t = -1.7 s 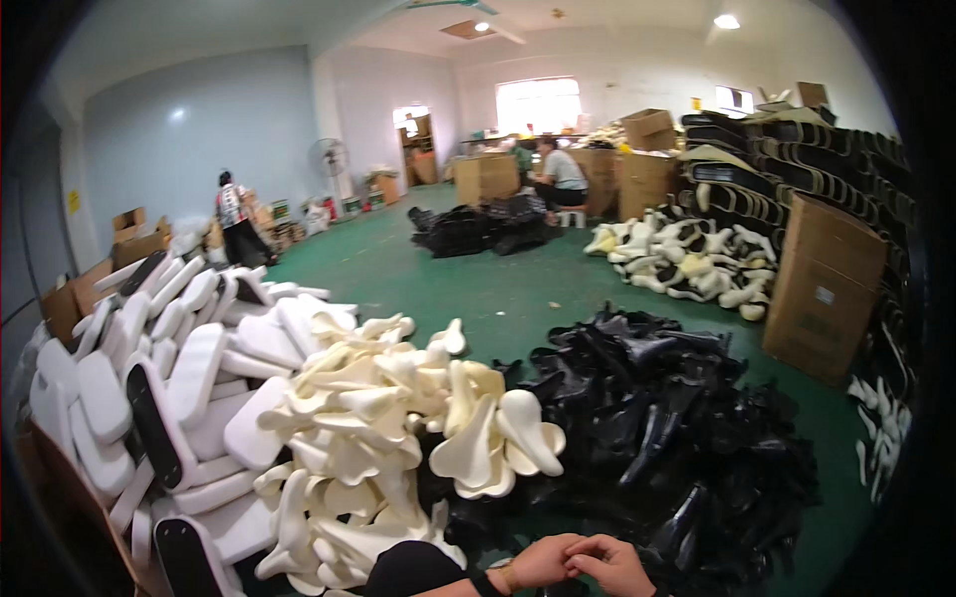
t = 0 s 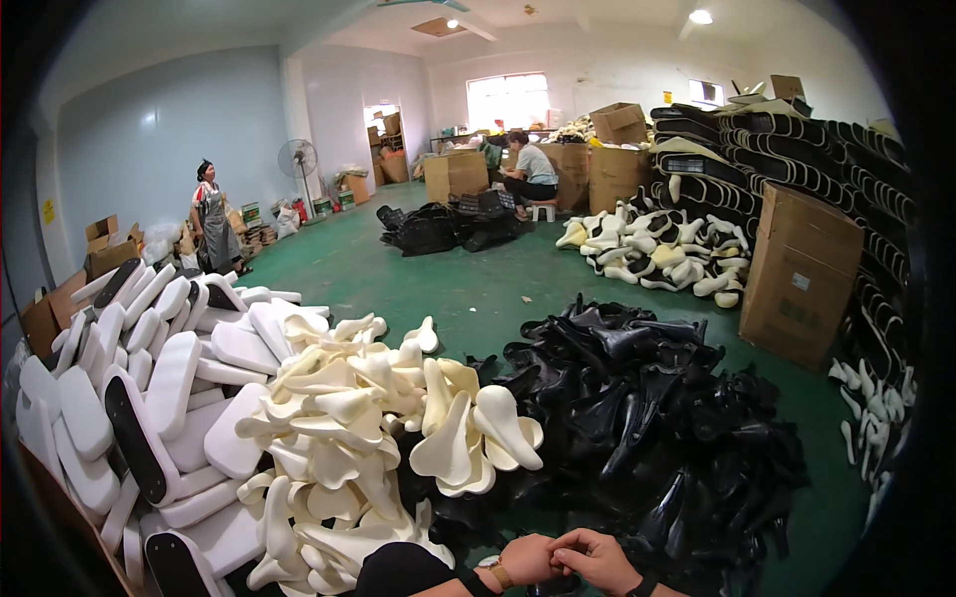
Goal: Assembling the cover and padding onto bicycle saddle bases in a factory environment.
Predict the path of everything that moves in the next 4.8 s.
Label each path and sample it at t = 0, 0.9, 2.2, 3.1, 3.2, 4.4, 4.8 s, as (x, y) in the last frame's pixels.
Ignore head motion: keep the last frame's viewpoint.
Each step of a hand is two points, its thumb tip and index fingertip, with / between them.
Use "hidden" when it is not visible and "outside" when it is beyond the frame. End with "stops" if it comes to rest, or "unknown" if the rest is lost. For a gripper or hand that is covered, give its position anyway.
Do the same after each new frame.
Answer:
left hand: (565, 568)/(561, 561) (567, 561)/(572, 545) (564, 572)/(562, 562) (564, 565)/(568, 558) (564, 566)/(569, 558) (251, 497)/(327, 577) (232, 507)/(297, 574)
right hand: (558, 553)/(554, 549) (559, 555)/(554, 551) (558, 556)/(555, 555) (556, 560)/(550, 554) (556, 560)/(550, 554) (537, 563)/(534, 553) (536, 569)/(532, 559)

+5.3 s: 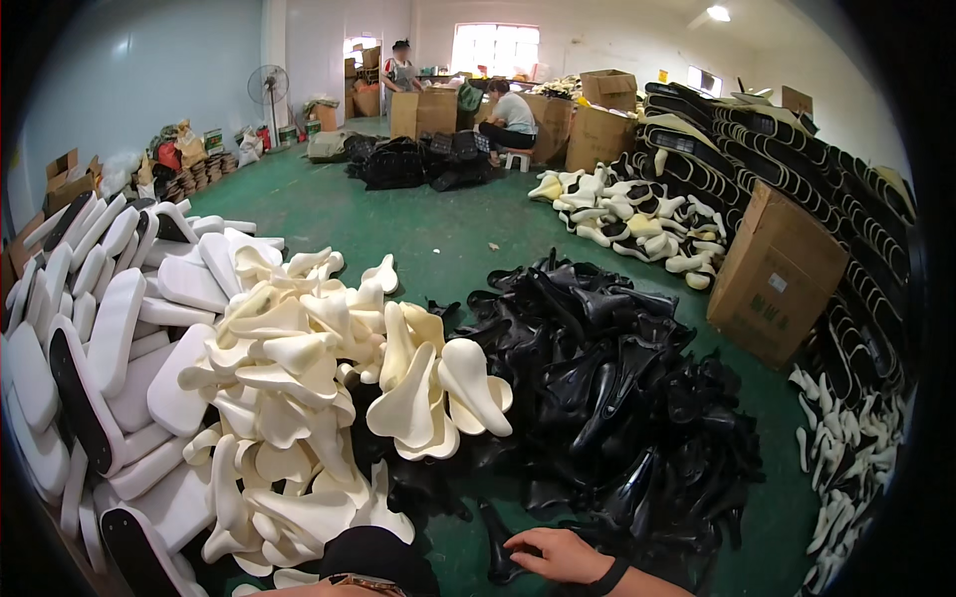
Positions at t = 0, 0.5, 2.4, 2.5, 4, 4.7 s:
left hand: outside outside (446, 378)/(461, 418) (447, 378)/(462, 417) (550, 547)/(549, 544) (555, 563)/(553, 561)
right hand: (514, 558)/(508, 545) (513, 561)/(508, 548) (520, 559)/(513, 548) (520, 559)/(513, 548) (533, 542)/(534, 522) (523, 563)/(526, 552)

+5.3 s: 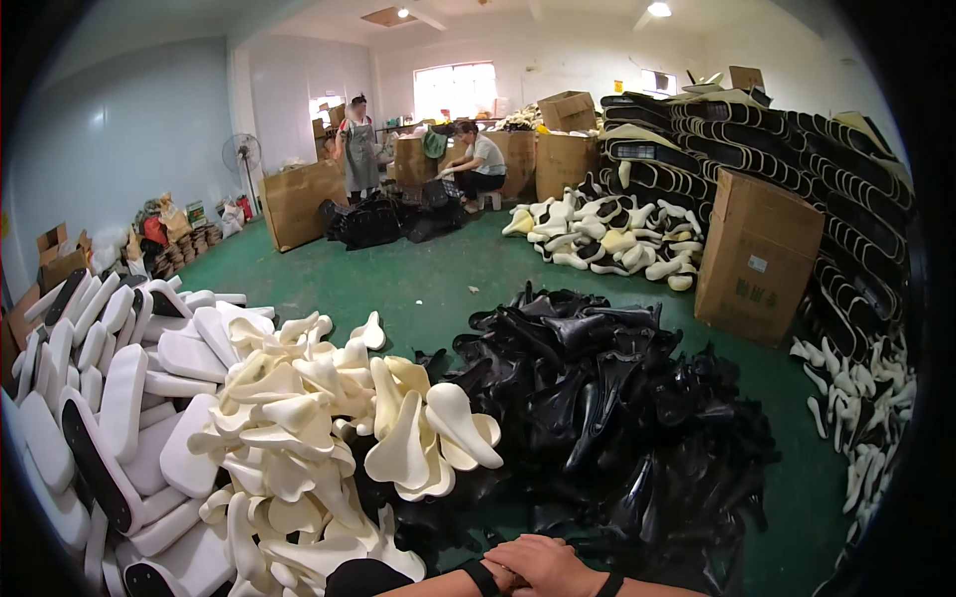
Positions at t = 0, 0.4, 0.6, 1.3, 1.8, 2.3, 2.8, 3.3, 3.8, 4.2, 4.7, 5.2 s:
black plastic saddle base: (506, 566) (506, 566) (506, 566) (506, 566) (506, 566) (506, 566) (506, 566) (506, 566) (506, 566) (506, 566) (506, 566) (488, 574)
left hand: (557, 571)/(555, 568) (558, 571)/(555, 567) (558, 572)/(555, 568) (559, 570)/(556, 565) (564, 546)/(561, 542) (533, 484)/(530, 478) (531, 493)/(528, 488) (512, 490)/(510, 482) (521, 494)/(525, 486) (392, 470)/(387, 466) (400, 479)/(376, 456) (397, 469)/(390, 458)
right hand: (513, 591)/(495, 559) outside/(480, 567) outside/(472, 575) outside/(489, 568) (497, 586)/(479, 562) (485, 562)/(502, 546) (496, 562)/(506, 557) (488, 580)/(498, 575) (503, 569)/(508, 565) (520, 556)/(519, 551) (554, 577)/(562, 560) (524, 592)/(528, 584)

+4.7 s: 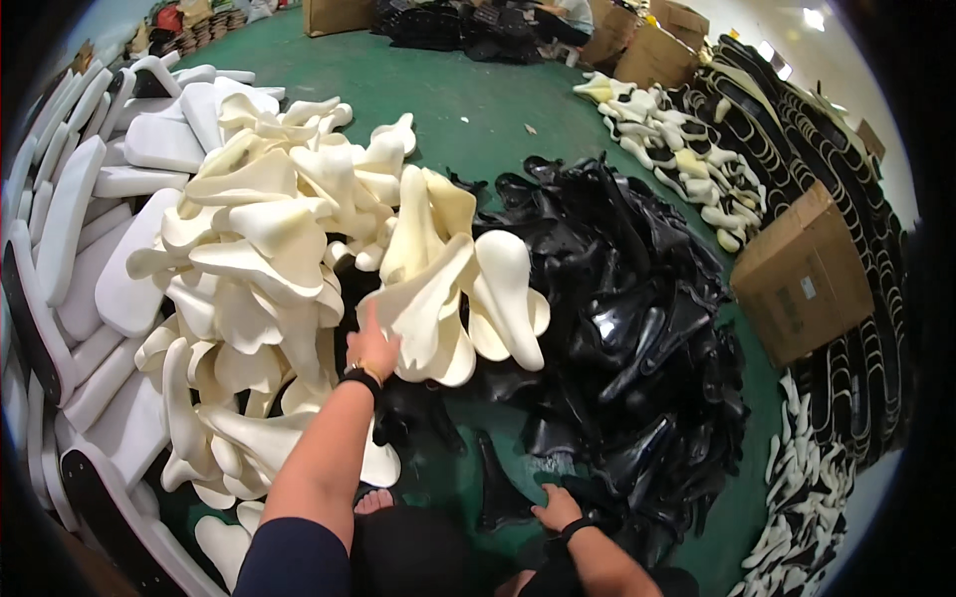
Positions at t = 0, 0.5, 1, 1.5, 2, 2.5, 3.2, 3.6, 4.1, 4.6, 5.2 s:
cream foam saddle pad: (414, 306) (429, 308) (404, 342) (597, 528) (568, 545) (567, 559) (571, 585) (569, 596) (566, 579) (563, 571) (604, 553)
black plastic saddle base: (500, 490) (476, 496) (670, 442) (717, 528) (644, 573) (639, 578) (627, 566) (620, 568) (614, 560) (614, 555) (576, 586)
left hand: (400, 341)/(376, 301) (401, 328)/(395, 309) (365, 316)/(369, 280) (572, 473)/(584, 465) (575, 461)/(597, 454) (572, 469)/(604, 469) (607, 504)/(596, 460) (596, 506)/(596, 472) (580, 489)/(589, 477) (591, 488)/(595, 460) (542, 436)/(541, 414)
right hand: (534, 509)/(545, 490) (495, 512)/(498, 500) (691, 441)/(677, 435) (722, 517)/(714, 509) (658, 538)/(666, 523) (656, 542)/(664, 526) (651, 533)/(660, 523) (639, 533)/(649, 522) (635, 537)/(663, 483) (634, 535)/(643, 503) (607, 565)/(609, 530)

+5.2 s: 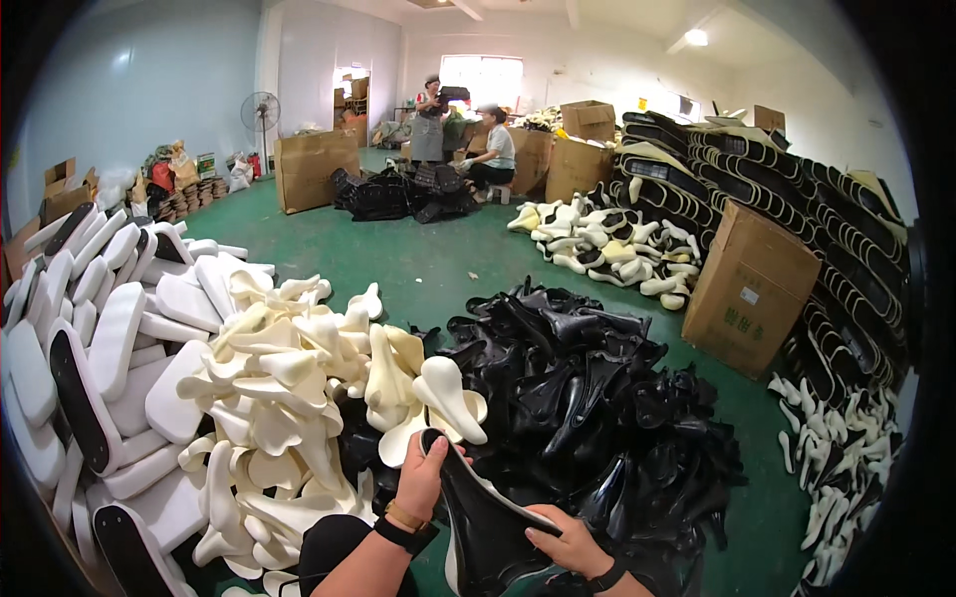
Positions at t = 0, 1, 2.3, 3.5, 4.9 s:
cream foam saddle pad: (299, 515) hidden (307, 529) (306, 423) (481, 486)
black plastic saddle base: hidden (519, 502) (465, 470) (555, 397) (510, 445)
left hand: (442, 439)/(445, 433) (350, 418)/(361, 407) (363, 525)/(358, 519) (290, 445)/(292, 420) (444, 445)/(473, 443)
right hand: (529, 533)/(527, 512) (747, 490)/(750, 478) (520, 485)/(522, 488) (599, 453)/(613, 442) (544, 519)/(546, 488)

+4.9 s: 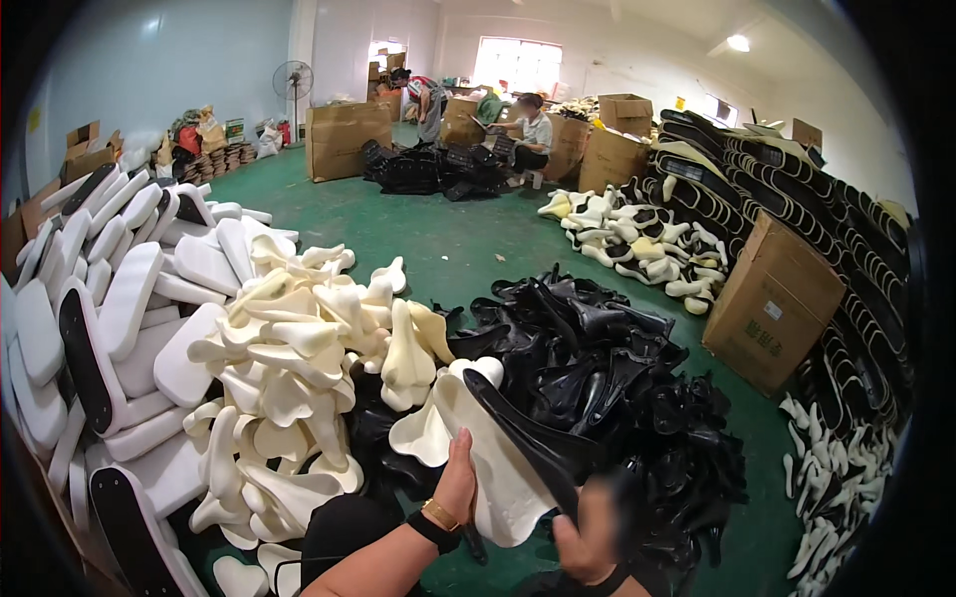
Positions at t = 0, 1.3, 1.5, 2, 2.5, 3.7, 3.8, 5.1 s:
cream foam saddle pad: (497, 478) (489, 488) (489, 491) (490, 492) (486, 508) (516, 439) (513, 438) (518, 553)
black plastic saddle base: (548, 443) (516, 463) (516, 461) (516, 459) (529, 468) (508, 480) (505, 480) (545, 535)
left hand: (463, 431)/(492, 431) (449, 425)/(493, 425) (452, 429)/(494, 429) (459, 434)/(497, 434) (458, 434)/(515, 443) (476, 451)/(504, 455) (475, 451)/(503, 455) (482, 426)/(479, 415)
right hand: (561, 519)/(567, 487) (515, 541)/(521, 506) (513, 536)/(518, 503) (511, 534)/(518, 500) (478, 544)/(498, 499) (526, 525)/(536, 493) (544, 514)/(556, 483) (631, 515)/(609, 515)

